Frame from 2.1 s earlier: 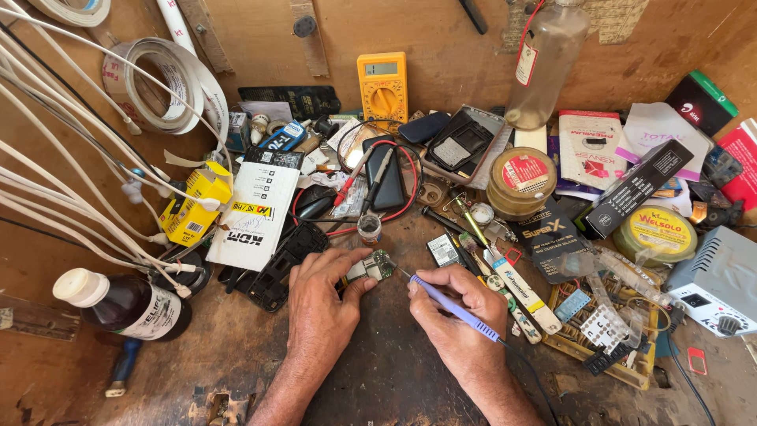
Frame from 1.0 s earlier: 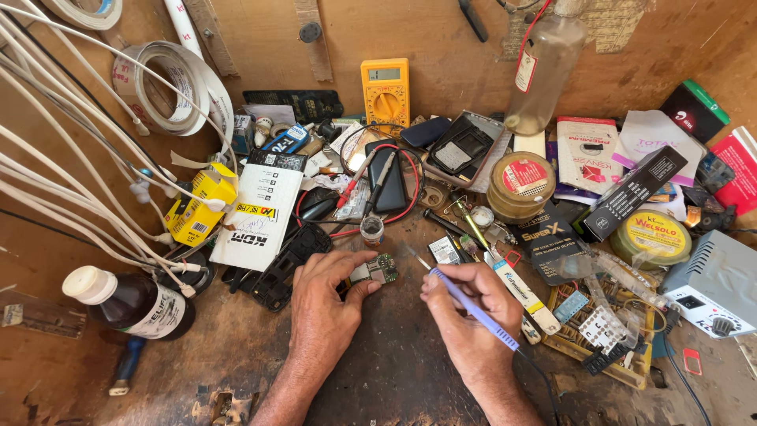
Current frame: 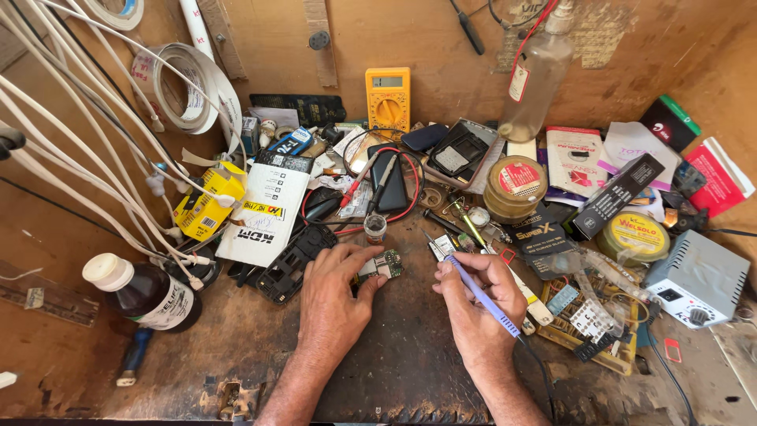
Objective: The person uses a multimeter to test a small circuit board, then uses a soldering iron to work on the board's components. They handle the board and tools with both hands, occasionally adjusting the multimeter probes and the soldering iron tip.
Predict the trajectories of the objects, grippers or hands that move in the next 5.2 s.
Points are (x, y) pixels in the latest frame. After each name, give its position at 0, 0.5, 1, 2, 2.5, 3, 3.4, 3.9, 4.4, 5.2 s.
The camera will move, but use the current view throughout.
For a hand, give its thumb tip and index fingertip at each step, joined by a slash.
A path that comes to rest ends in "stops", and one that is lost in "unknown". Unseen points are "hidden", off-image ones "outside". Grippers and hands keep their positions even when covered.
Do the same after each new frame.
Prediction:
purple soldering iron: (480, 293) (486, 285) (736, 338) outside (730, 334) (734, 303) hidden hidden hidden hidden
left hand: (381, 281)/(377, 247) (385, 274)/(373, 243) (389, 277)/(376, 245) (720, 347)/(716, 274) (638, 340)/(627, 273) (538, 296)/(533, 249) (469, 300)/(471, 262) (366, 295)/(357, 257) (361, 240)/(344, 222) (363, 184)/(355, 175)
right hand: (446, 267)/(454, 257) (455, 264)/(461, 252) (694, 293)/(700, 283) outside (706, 308)/(714, 337) (754, 301)/(721, 340) (708, 305)/(700, 344) (474, 283)/(473, 312) (407, 247)/(411, 271) (375, 183)/(397, 188)

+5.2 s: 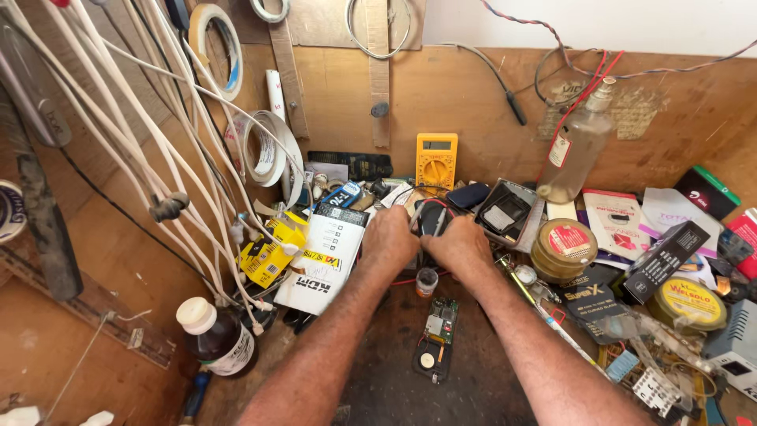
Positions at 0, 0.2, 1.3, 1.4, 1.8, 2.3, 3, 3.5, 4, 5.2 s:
red multimeter probe: (410, 227) (413, 223) (390, 295) stops
black multimeter probe: (439, 222) (460, 220) (501, 317) (502, 321) (501, 326) (503, 314) (501, 313) (500, 314) (495, 314) (510, 310)
left hand: (414, 239)/(406, 229) (418, 220)/(410, 219) (408, 307)/(397, 298) (410, 308)/(398, 298) (413, 312)/(404, 301) (413, 313)/(403, 303) (412, 311)/(402, 301) stops
right hand: (426, 237)/(445, 244) (456, 216)/(461, 230) (467, 323)/(468, 319) (467, 325)/(467, 323) (463, 328)/(466, 330) (460, 308)/(463, 307) (460, 307)/(462, 307) (456, 310)/(459, 307) (456, 309)/(458, 308) (472, 300)/(476, 291)

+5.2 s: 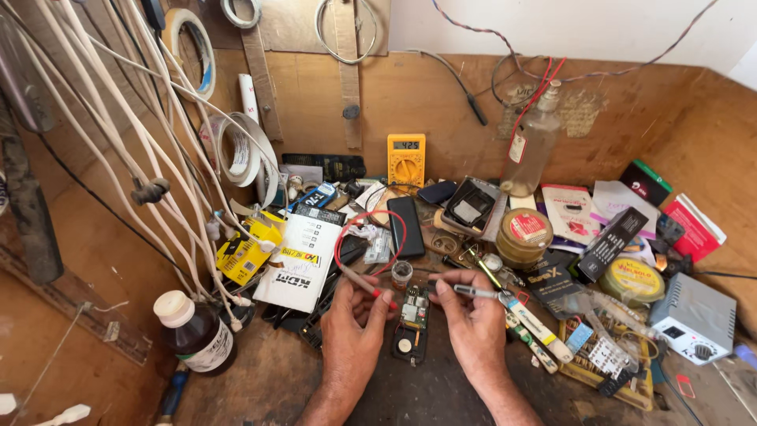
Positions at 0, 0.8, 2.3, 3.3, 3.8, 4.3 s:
phone circuit board with screen: (412, 324) (412, 324) (421, 311) (431, 300) (412, 320) (416, 320)
red multimeter probe: (367, 286) (427, 211) (422, 240) stops
left hand: (386, 295)/(377, 284) (444, 231)/(429, 235) (431, 330)/(399, 299) (417, 292)/(414, 283) (400, 296)/(416, 303) (413, 323)/(413, 285)
right hand: (441, 285)/(445, 276) (455, 278)/(452, 266) (458, 281)/(452, 286) (433, 306)/(435, 305) (431, 325)/(426, 314) (450, 305)/(446, 294)

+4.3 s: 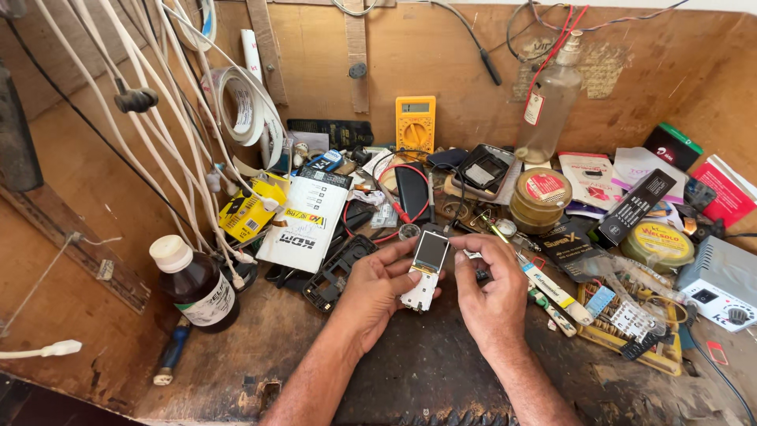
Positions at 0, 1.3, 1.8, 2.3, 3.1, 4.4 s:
phone circuit board with screen: (425, 270) (401, 294) (401, 294) (401, 294) hidden hidden
phone battery with white label: (472, 254) (481, 254) hidden hidden (454, 270) (457, 271)
left hand: (421, 274)/(422, 239) (480, 266)/(469, 244) (477, 254)/(471, 236) (439, 223)/(439, 223) (446, 293)/(441, 260) (435, 285)/(436, 267)
right hand: (460, 255)/(456, 243) (529, 238)/(536, 232) (505, 237)/(515, 231) (468, 243)/(481, 242) (473, 252)/(483, 243) (474, 258)/(483, 251)

